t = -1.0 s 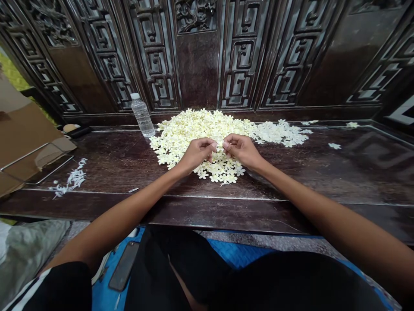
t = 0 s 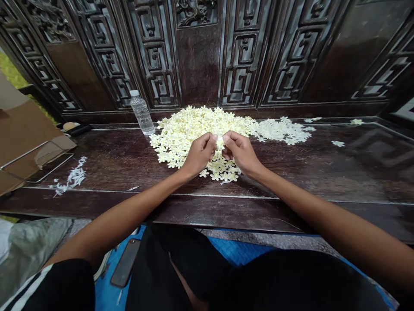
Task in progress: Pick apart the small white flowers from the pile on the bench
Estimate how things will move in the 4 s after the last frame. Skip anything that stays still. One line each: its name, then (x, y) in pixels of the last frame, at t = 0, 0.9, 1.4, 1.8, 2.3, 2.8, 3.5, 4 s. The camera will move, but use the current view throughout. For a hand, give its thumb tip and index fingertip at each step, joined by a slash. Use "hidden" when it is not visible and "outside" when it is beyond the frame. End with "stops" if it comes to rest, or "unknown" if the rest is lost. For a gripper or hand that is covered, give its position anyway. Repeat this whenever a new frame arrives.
left hand: (221, 134)/(214, 148) (222, 135)/(216, 148) (227, 140)/(223, 146) (226, 139)/(221, 144) (225, 138)/(222, 143) (227, 141)/(222, 144) stops
right hand: (225, 134)/(226, 146) (219, 144)/(227, 149) (224, 138)/(231, 147) (222, 140)/(229, 146) (223, 137)/(230, 146) (220, 139)/(230, 147) (225, 138)/(230, 148) (226, 138)/(231, 148)

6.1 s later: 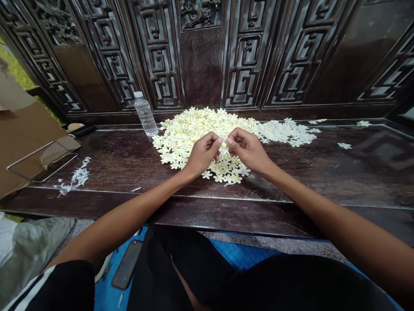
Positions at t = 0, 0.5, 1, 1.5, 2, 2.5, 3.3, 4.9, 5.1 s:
small white flower: hidden hidden hidden (230, 140) (260, 104) hidden hidden hidden hidden
left hand: (227, 139)/(221, 147) (226, 139)/(220, 147) (225, 137)/(219, 146) (223, 136)/(216, 145) (221, 136)/(215, 147) (223, 138)/(215, 148) (222, 139)/(215, 148) (217, 135)/(211, 146) (217, 135)/(210, 147)
right hand: (225, 142)/(230, 145) (229, 139)/(231, 145) (227, 140)/(232, 148) (230, 135)/(235, 144) (257, 119)/(265, 113) (223, 137)/(230, 145) (225, 138)/(227, 147) unknown

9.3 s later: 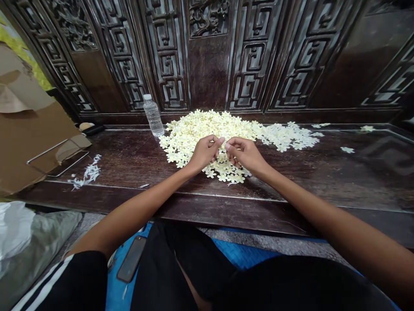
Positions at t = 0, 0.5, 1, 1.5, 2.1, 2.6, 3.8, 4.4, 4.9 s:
right hand: (221, 145)/(227, 151) (228, 139)/(232, 145) (230, 137)/(234, 149) (229, 137)/(231, 147) (233, 137)/(236, 145) (239, 138)/(242, 143) (222, 142)/(229, 147) (227, 144)/(230, 149) (235, 133)/(238, 141)

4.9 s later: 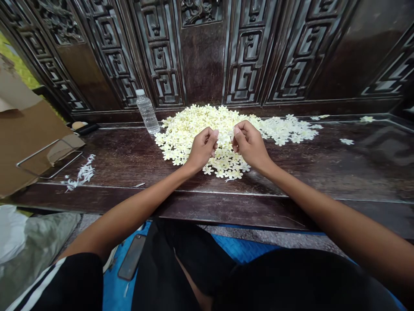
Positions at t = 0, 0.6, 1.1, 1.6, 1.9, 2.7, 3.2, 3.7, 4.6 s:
small stack of white flowers: hidden hidden hidden (217, 149) (219, 138) (223, 139) (226, 150) (226, 154) (226, 142)
left hand: (221, 130)/(215, 142) (221, 131)/(215, 144) (220, 149)/(213, 152) (221, 151)/(213, 150) (224, 136)/(215, 138) (227, 137)/(219, 143) (231, 154)/(220, 154) (233, 160)/(219, 158) (229, 145)/(219, 150)
right hand: (231, 127)/(235, 136) (235, 124)/(236, 135) (262, 121)/(268, 122) (232, 136)/(229, 137) (222, 142)/(225, 152) (228, 138)/(226, 147) (226, 155)/(227, 155) (225, 161)/(231, 160) (228, 147)/(227, 149)

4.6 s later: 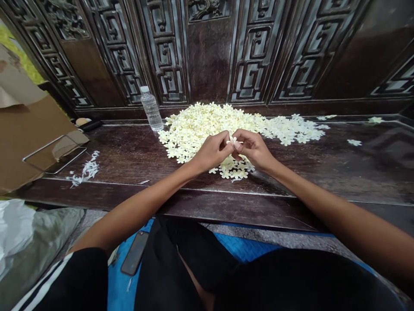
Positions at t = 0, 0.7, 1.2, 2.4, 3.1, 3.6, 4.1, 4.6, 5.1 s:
left hand: (235, 144)/(225, 148) (238, 136)/(225, 143) (235, 136)/(222, 145) (232, 135)/(223, 144) (242, 147)/(231, 155) (237, 143)/(228, 149) (234, 143)/(230, 150) (235, 138)/(230, 145) (233, 142)/(233, 142)
right hand: (235, 145)/(234, 147) (234, 138)/(235, 148) (230, 138)/(235, 150) (236, 130)/(236, 144) (234, 154)/(238, 158) (231, 150)/(234, 154) (230, 141)/(234, 154) (239, 128)/(237, 141) (234, 134)/(236, 141)

